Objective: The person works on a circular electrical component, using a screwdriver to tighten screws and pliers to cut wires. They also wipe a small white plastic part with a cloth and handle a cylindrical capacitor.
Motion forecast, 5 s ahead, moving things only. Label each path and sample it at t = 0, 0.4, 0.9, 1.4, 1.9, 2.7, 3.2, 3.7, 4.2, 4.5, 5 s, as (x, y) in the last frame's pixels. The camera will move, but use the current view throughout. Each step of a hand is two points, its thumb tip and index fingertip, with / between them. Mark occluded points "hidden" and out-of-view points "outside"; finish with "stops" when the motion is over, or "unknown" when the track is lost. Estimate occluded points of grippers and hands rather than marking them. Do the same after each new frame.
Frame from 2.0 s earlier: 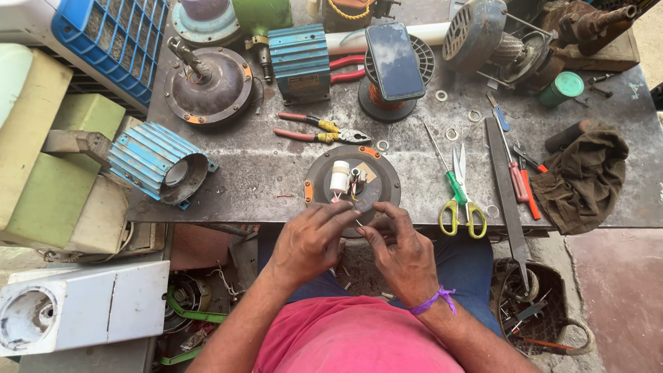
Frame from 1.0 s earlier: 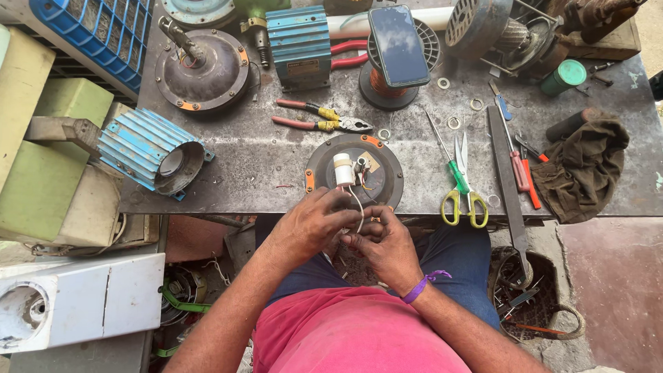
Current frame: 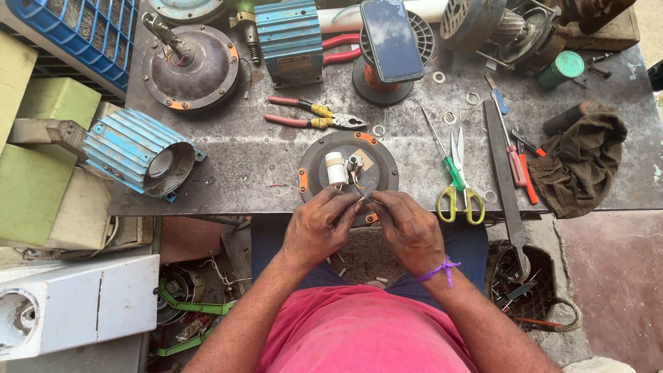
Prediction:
right hand: (373, 208)/(376, 194) (374, 209)/(370, 192) (367, 198)/(364, 205) (373, 211)/(369, 194) (365, 209)/(376, 195) (365, 208)/(371, 199) (374, 205)/(372, 193) (366, 208)/(366, 195) (366, 202)/(369, 193) (374, 223)/(377, 188) (371, 209)/(369, 197)

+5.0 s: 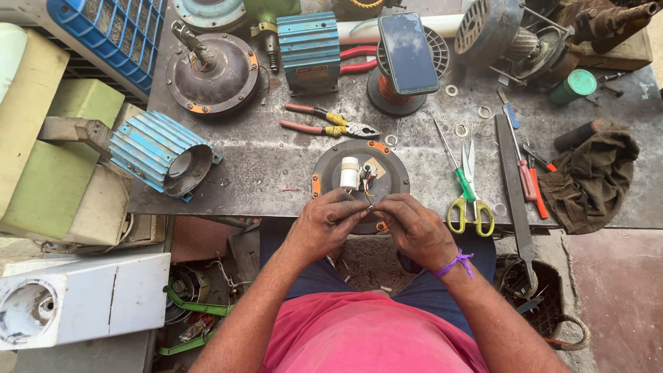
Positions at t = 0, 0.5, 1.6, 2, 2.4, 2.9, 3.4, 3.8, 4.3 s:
pliers with red and yellow handles: (335, 124) (335, 124) (332, 122) (328, 114) (485, 207) (423, 241) (419, 233) (420, 235) (411, 244)
left hand: (364, 216)/(368, 206) (364, 220)/(368, 208) (369, 210)/(365, 206) (365, 208)/(364, 204) (360, 206)/(360, 203) (361, 205)/(361, 199) (362, 205)/(362, 200) (364, 206)/(363, 200) (374, 205)/(371, 197)
right hand: (381, 217)/(379, 205) (380, 223)/(377, 206) (352, 138)/(355, 120) (339, 131)/(348, 111) (447, 212)/(448, 201) (445, 276)/(430, 246) (442, 268)/(423, 234) (442, 271)/(427, 239) (420, 288)/(399, 260)

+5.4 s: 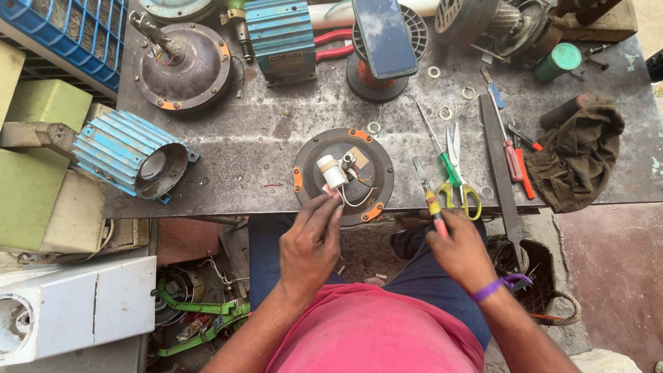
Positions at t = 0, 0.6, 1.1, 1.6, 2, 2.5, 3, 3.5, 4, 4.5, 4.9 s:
pliers with red and yellow handles: (432, 202) (422, 171) stops
left hand: (341, 213)/(337, 199) (329, 222)/(323, 214) (331, 202)/(335, 190) (352, 193)/(351, 183) (350, 200)/(354, 190) (352, 203)/(357, 191) (350, 201)/(358, 188) (349, 204)/(357, 187) (349, 204)/(357, 185) (350, 203)/(358, 186) (350, 186)/(348, 177)
right hand: (436, 236)/(431, 213) (369, 192)/(372, 188) (371, 192)/(376, 176) (372, 191)/(372, 182) (377, 207)/(358, 190) (370, 193)/(366, 181) (379, 215)/(370, 182) (372, 191)/(373, 193) (366, 195)/(372, 188) (368, 196)/(369, 180) (369, 185)/(375, 175)

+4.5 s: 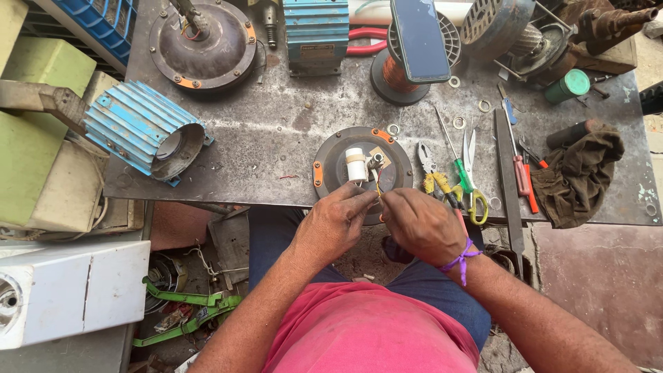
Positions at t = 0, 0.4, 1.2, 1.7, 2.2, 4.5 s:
white cylindrical capacitor with wires: (356, 165) (358, 167) (353, 162) (359, 157) (363, 140) hidden
green-handled screwdriver: (457, 159) (457, 159) (457, 159) (458, 159) (451, 234) (428, 232)
left hand: (365, 209)/(376, 192) (370, 191)/(369, 182) (376, 193)/(374, 183) (361, 188)/(362, 177) (363, 183)/(364, 177) unknown
right hand: (386, 204)/(389, 188) (391, 192)/(396, 183) (383, 182)/(386, 176) (462, 173)/(468, 160) (447, 245)/(451, 232) (437, 236)/(433, 231)

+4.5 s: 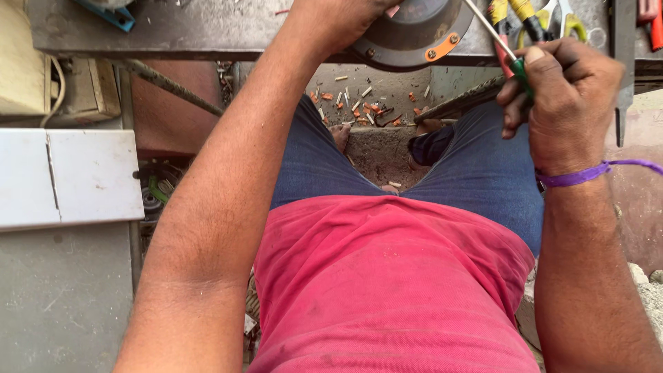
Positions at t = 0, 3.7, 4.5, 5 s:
round dark fan motor housing with orange tabs: hidden (408, 30) outside outside
green-handled screwdriver: (511, 56) (495, 79) (436, 62) (442, 73)
right hand: (528, 56)/(519, 55) (495, 99)/(511, 89) (445, 85)/(442, 72) (461, 73)/(444, 81)

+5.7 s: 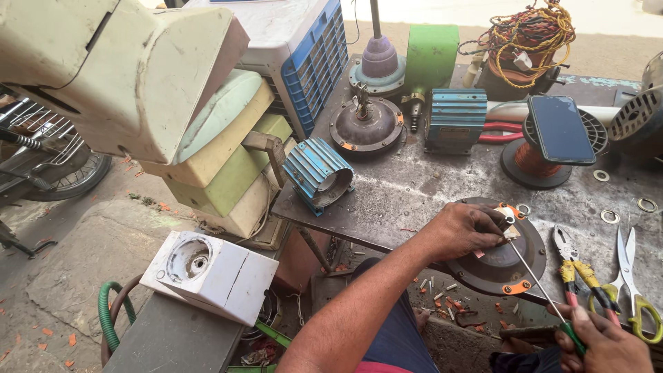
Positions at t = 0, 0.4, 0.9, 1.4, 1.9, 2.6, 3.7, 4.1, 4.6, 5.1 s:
white cylindrical capacitor with wires: (502, 213) (506, 216) (506, 214) (507, 209) (502, 213) (500, 213) (498, 213) (487, 213) (490, 214) (495, 209)
green-handled screwdriver: (554, 307) (556, 308) (544, 305) (538, 302) (538, 308) (529, 301) (524, 262) (509, 241) (526, 255) (501, 252)
left hand: (499, 243)/(502, 236) (501, 247)/(503, 239) (499, 240)/(503, 233) (501, 237)/(502, 231) (497, 241)/(499, 234) (491, 240)/(493, 235) (474, 250)/(480, 243) (474, 250)/(489, 240) (474, 243)/(488, 243) (471, 243)/(490, 238)
right hand: (573, 320)/(576, 310) (592, 308)/(561, 302) (558, 325)/(553, 315) (548, 307)/(526, 310) (551, 308)/(537, 306) (535, 317)/(529, 297) (490, 260)/(503, 254) (493, 250)/(498, 248) (506, 268)/(499, 241) (494, 285)/(491, 225)

